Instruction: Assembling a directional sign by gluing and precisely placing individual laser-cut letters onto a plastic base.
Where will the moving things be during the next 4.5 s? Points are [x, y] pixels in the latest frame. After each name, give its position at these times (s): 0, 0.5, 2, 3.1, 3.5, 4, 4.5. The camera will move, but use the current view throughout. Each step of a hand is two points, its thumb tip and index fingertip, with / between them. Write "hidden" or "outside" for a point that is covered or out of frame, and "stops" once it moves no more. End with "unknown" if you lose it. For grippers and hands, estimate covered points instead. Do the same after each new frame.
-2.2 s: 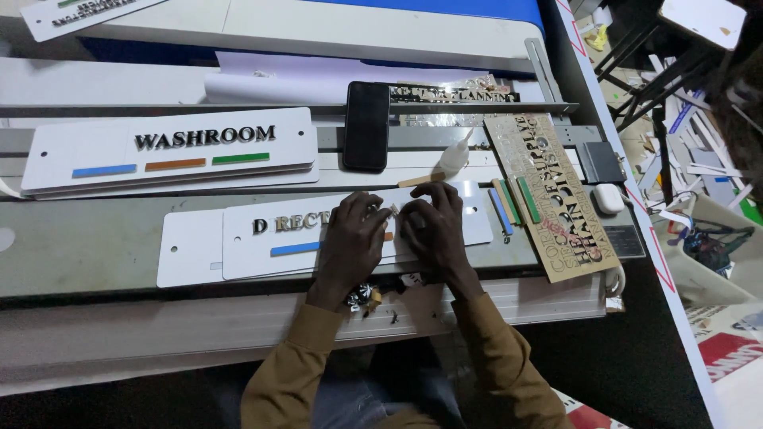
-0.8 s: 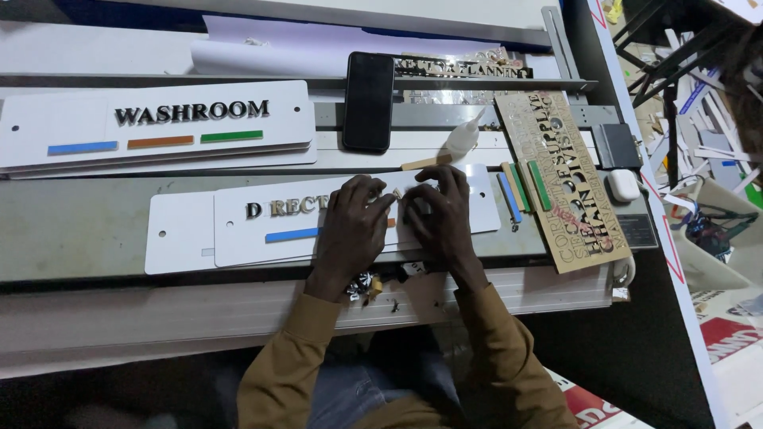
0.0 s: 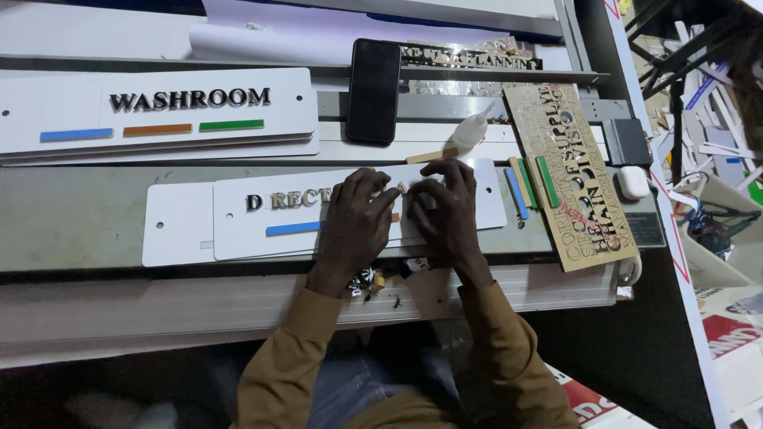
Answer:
left hand: [389, 204]/[398, 195] [390, 203]/[399, 194] [394, 210]/[399, 201] [395, 209]/[405, 191] [392, 209]/[405, 191] [384, 202]/[392, 180] [395, 196]/[396, 182]

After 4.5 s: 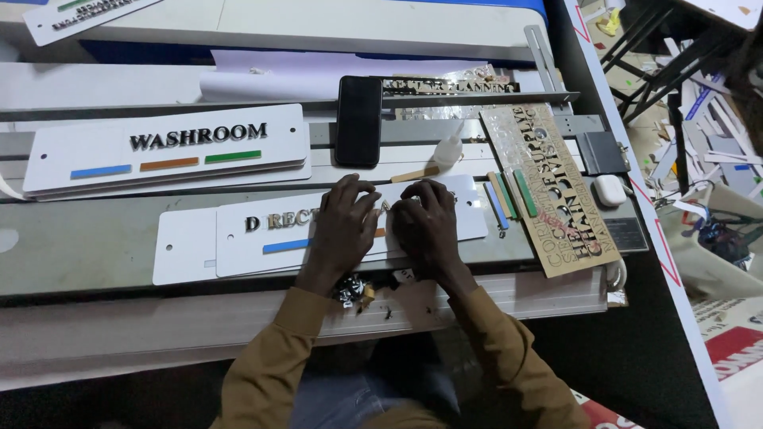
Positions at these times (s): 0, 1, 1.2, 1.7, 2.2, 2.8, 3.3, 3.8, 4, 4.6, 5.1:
right hand: [398, 214]/[396, 208] [397, 211]/[397, 208] [396, 211]/[396, 207] [397, 211]/[395, 206] [398, 213]/[396, 207] [398, 210]/[395, 205] [410, 202]/[404, 197] [396, 211]/[391, 206] [395, 213]/[392, 206] stops

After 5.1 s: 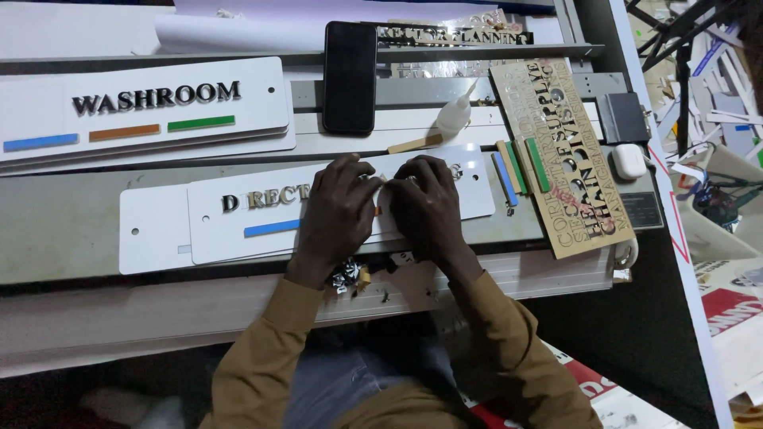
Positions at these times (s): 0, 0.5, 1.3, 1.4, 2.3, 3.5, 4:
small laser-cut letter A: [383, 180] [384, 182] [382, 178] [383, 178] hidden hidden [404, 182]
left hand: [373, 192]/[380, 185] [370, 194]/[378, 193] [374, 194]/[381, 184] [372, 195]/[380, 185] [375, 195]/[377, 186] [403, 185]/[402, 167] [408, 188]/[404, 176]
right hand: [390, 194]/[389, 186] [391, 191]/[392, 183] [390, 191]/[389, 185] [390, 191]/[389, 185] [424, 184]/[417, 177] [459, 178]/[457, 164] [467, 177]/[463, 165]

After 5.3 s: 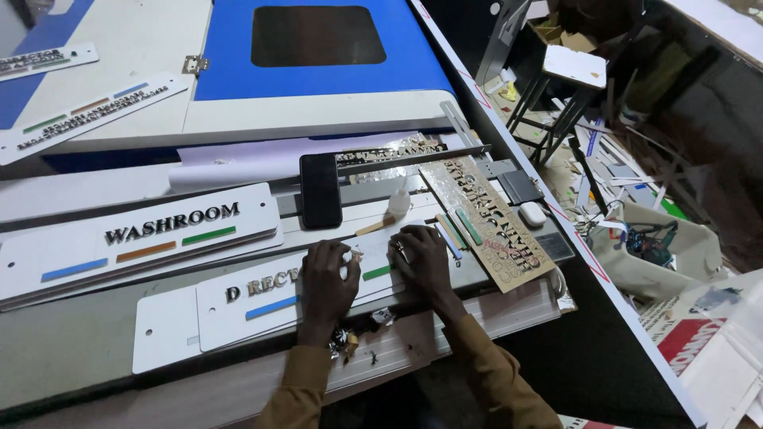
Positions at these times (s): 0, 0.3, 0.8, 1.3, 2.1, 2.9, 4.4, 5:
translucent glue bottle: [398, 204] [398, 204] [398, 204] [420, 197] [414, 239] stops
right hand: [393, 251]/[392, 239] [400, 246]/[402, 237] [416, 215]/[427, 190] [410, 199]/[416, 180] [410, 238]/[421, 221] stops

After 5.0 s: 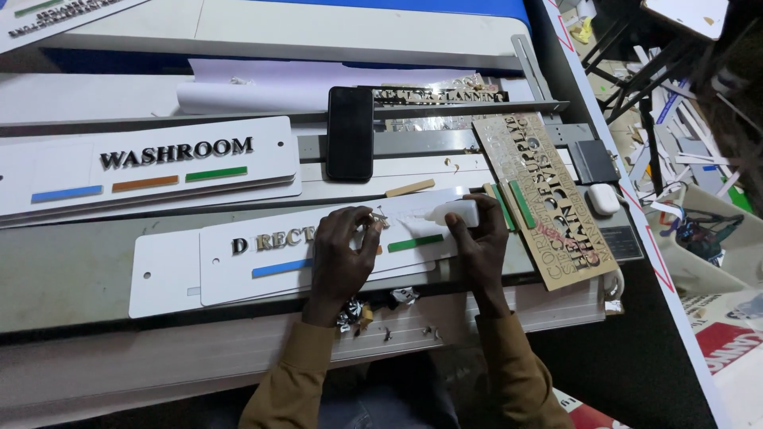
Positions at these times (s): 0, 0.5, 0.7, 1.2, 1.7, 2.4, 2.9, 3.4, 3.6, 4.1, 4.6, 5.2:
translucent glue bottle: [452, 214] [447, 216] [449, 215] [457, 217] [455, 215] [454, 214] [447, 213] [449, 215] [449, 216] [450, 215] [483, 202] [456, 170]
right hand: [449, 213]/[468, 196] [440, 217]/[461, 200] [444, 215]/[465, 199] [453, 211]/[470, 199] [453, 210]/[472, 198] [452, 213]/[471, 198] [442, 215]/[462, 198] [444, 213]/[463, 198] [443, 215]/[463, 200] [444, 214]/[464, 200] [466, 209]/[497, 197] [448, 179]/[459, 155]

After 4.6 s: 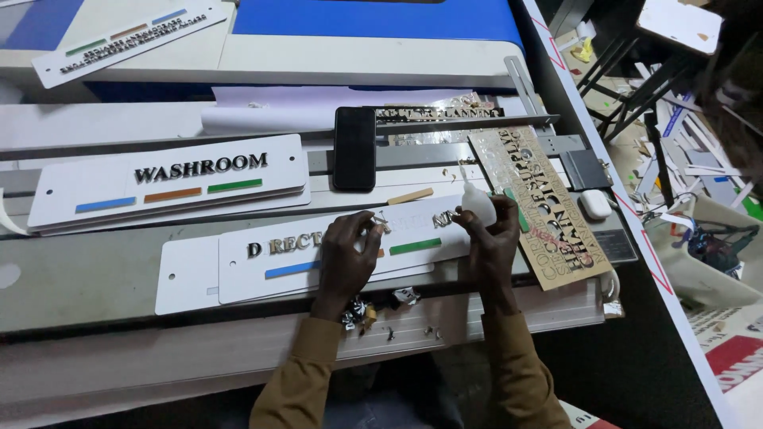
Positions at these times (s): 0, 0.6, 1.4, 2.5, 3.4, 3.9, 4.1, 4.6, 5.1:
translucent glue bottle: [477, 205] [453, 178] stops
small laser-cut letter A: [380, 222] [385, 225] [391, 227] [395, 222] stops
left hand: [379, 226]/[374, 215] [385, 228]/[383, 217] [390, 233]/[387, 221] [385, 234]/[392, 227] stops
right hand: [460, 211]/[489, 200] [444, 186]/[455, 164] [402, 233]/[395, 219] [408, 229]/[403, 215] stops

